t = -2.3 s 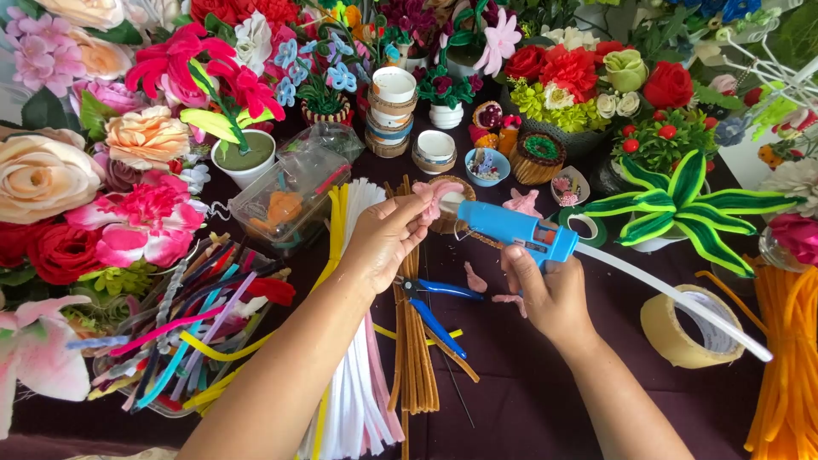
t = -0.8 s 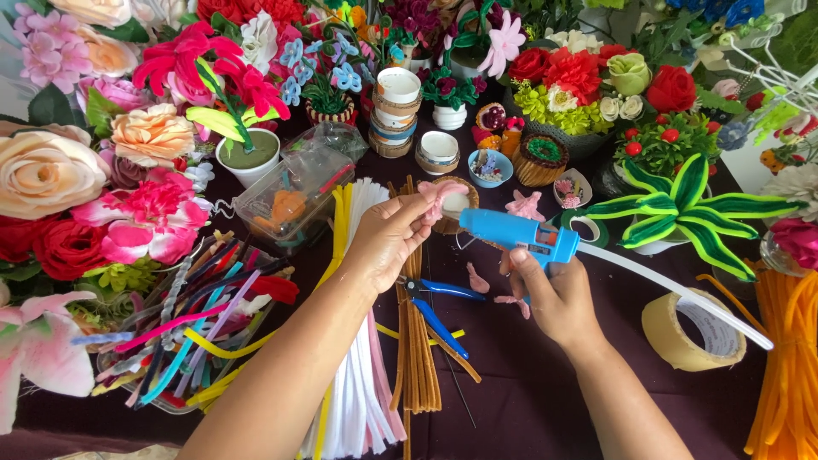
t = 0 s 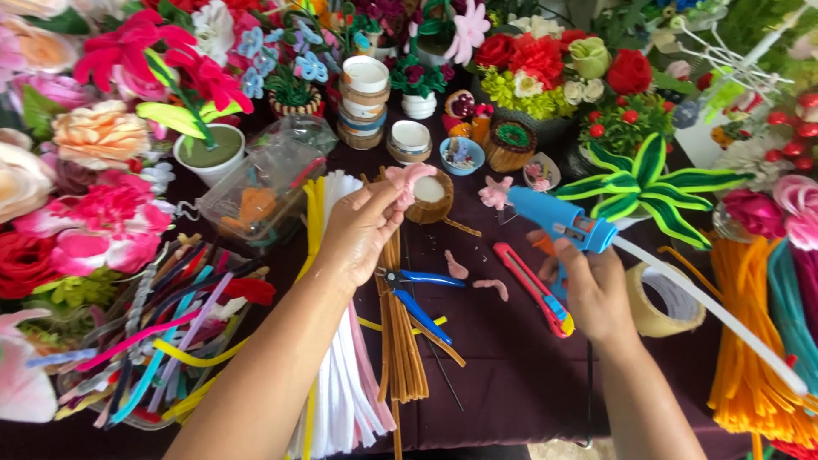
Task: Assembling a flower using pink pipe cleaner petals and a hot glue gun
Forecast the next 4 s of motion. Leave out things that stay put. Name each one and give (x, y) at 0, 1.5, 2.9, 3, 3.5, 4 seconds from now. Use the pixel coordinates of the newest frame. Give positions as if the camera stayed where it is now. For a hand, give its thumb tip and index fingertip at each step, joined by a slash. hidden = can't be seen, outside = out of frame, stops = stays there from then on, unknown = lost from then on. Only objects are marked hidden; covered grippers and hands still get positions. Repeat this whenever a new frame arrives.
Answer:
blue hot glue gun: (562, 221) (565, 246) stops
pink pipe cleaner flower: (409, 180) (411, 177) (417, 182) (420, 183) (426, 186) (428, 188)
pink pipe cleaner petal: (492, 286) (464, 244) (453, 191) stops
left hand: (405, 180)/(404, 186) (407, 180)/(407, 183) (418, 194)/(409, 191) (420, 197)/(412, 194) (424, 200)/(412, 199) (427, 205)/(414, 202)
right hand: (555, 235)/(531, 233) (474, 247)/(470, 244) (450, 198)/(462, 174) (447, 202)/(457, 179) (445, 200)/(455, 178) (453, 195)/(458, 179)

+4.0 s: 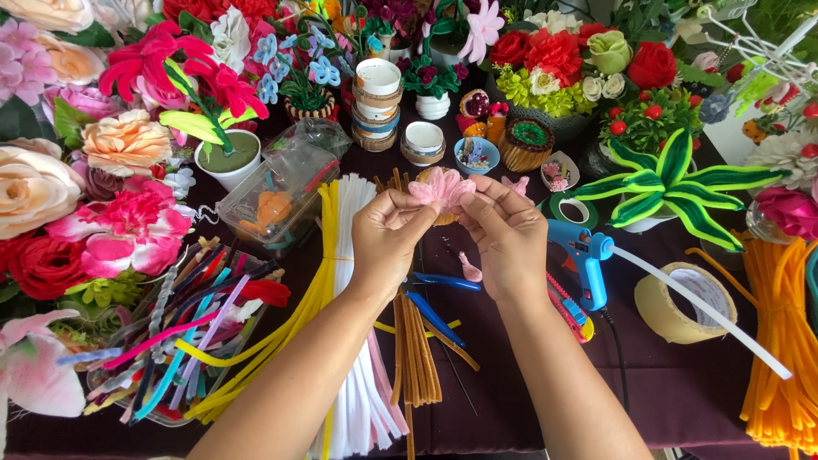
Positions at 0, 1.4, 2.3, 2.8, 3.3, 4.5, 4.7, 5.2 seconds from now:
pink pipe cleaner flower: (440, 189) (440, 188) (447, 209) (439, 207) (438, 192) (451, 196) (454, 192) (448, 184)
left hand: (439, 207)/(425, 204) (442, 206)/(430, 204) (447, 205)/(445, 200) (457, 211)/(457, 196) (436, 209)/(425, 175) (445, 212)/(420, 164) (450, 210)/(419, 156) (445, 207)/(412, 157)
right hand: (465, 196)/(470, 180) (457, 199)/(468, 175) (451, 204)/(448, 192) (458, 199)/(455, 187) (441, 214)/(446, 197) (447, 206)/(448, 197) (449, 207)/(472, 192) (449, 207)/(499, 182)

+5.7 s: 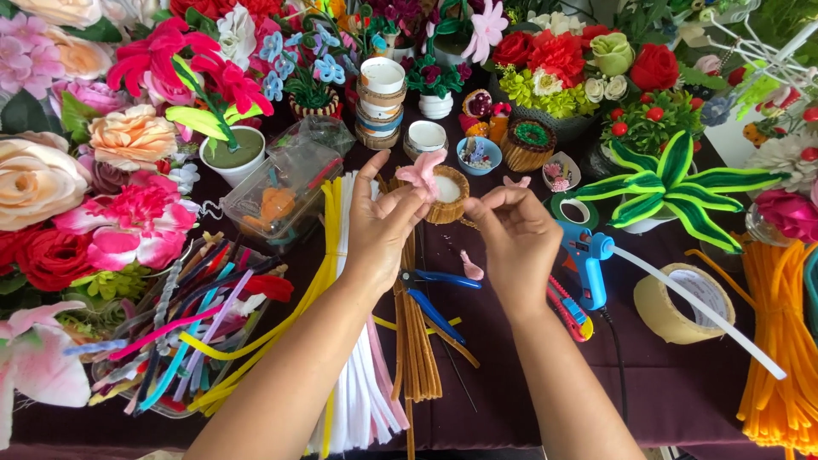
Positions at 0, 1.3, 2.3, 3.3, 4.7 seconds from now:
pink pipe cleaner flower: (422, 171) (431, 185) (448, 192) (443, 190) (431, 186)
left hand: (423, 190)/(388, 155) (427, 198)/(408, 158) (443, 215)/(407, 151) (440, 214)/(406, 155) (435, 210)/(393, 154)
right hand: (464, 201)/(483, 209) (483, 193)/(487, 197) (462, 198)/(503, 183) (454, 202)/(489, 180) (467, 200)/(481, 215)

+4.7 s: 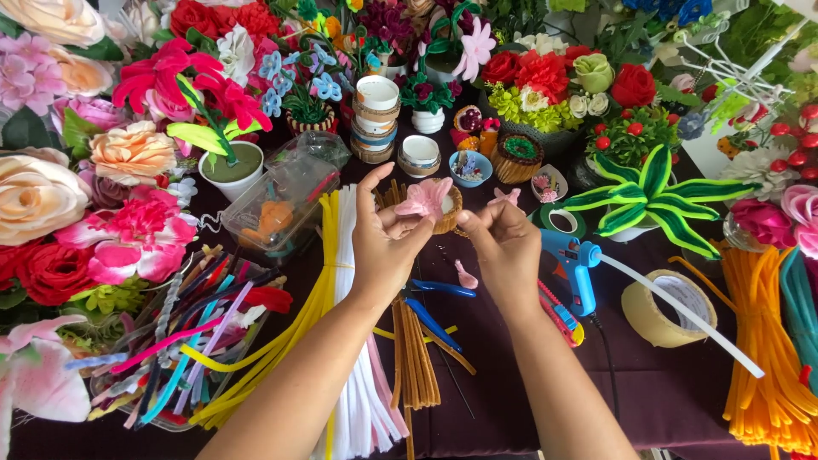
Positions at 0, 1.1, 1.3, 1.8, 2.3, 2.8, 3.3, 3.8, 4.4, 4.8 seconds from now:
blue hot glue gun: (571, 256) (571, 256) (571, 256) (569, 250) (557, 266) (508, 269) stops
pink pipe cleaner flower: (427, 198) (432, 200) (435, 202) (439, 208) (440, 216) stops
left hand: (431, 222)/(390, 168) (429, 216)/(430, 189) (432, 217)/(430, 195) (426, 213)/(432, 198) (428, 217)/(429, 198) (431, 217)/(430, 204) stops
right hand: (461, 211)/(475, 226) (570, 289)/(574, 278) (611, 312)/(622, 327) (565, 272)/(574, 268) (565, 289)/(556, 319) (514, 299)/(522, 257) (510, 297)/(515, 260) (511, 289)/(518, 252) (510, 287)/(518, 249) (514, 293)/(518, 260)

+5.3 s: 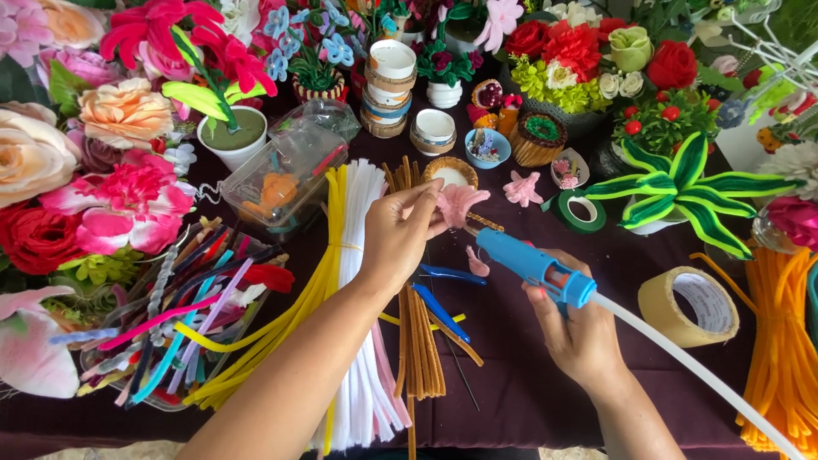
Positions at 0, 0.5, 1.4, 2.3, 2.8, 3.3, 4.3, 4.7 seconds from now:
blue hot glue gun: (534, 266) (513, 259) (504, 267) (505, 272) (508, 268) (505, 264) (619, 266) (612, 266)
left hand: (439, 192)/(446, 182) (440, 201)/(444, 181) (451, 204)/(450, 188) (449, 207)/(451, 189) (451, 206)/(452, 189) (450, 207)/(451, 189) (444, 206)/(449, 189) (443, 199)/(449, 183)
right hand: (535, 291)/(536, 261) (511, 286)/(528, 256) (503, 293)/(523, 252) (503, 299)/(523, 259) (506, 294)/(526, 255) (504, 291)/(526, 258) (616, 286)/(616, 290) (597, 299)/(621, 294)

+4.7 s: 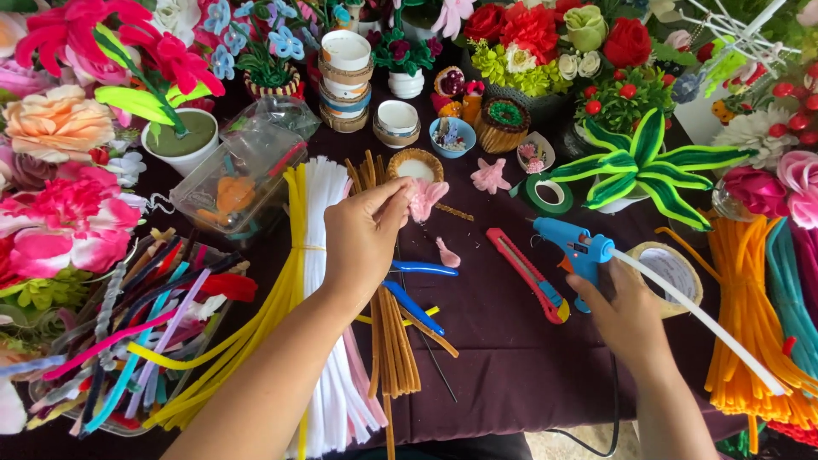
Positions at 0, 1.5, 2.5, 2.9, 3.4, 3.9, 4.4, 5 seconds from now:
pink pipe cleaner flower: (424, 198) (420, 192) (433, 192) (433, 202) (435, 207) stops
pink pipe cleaner petal: (447, 256) (467, 215) (459, 203) (456, 212) (478, 214) (457, 211) (452, 206) (450, 205)
left hand: (404, 191)/(409, 174) (403, 188)/(405, 169) (413, 193)/(417, 148) (424, 192)/(434, 175) (431, 202)/(441, 185) (429, 207)/(437, 192) stops
right hand: (568, 278)/(591, 272) (464, 224)/(473, 230) (460, 203)/(452, 197) (460, 208)/(449, 203) (478, 211)/(470, 200) (461, 208)/(459, 196) (457, 207)/(454, 190) (459, 212)/(456, 190)

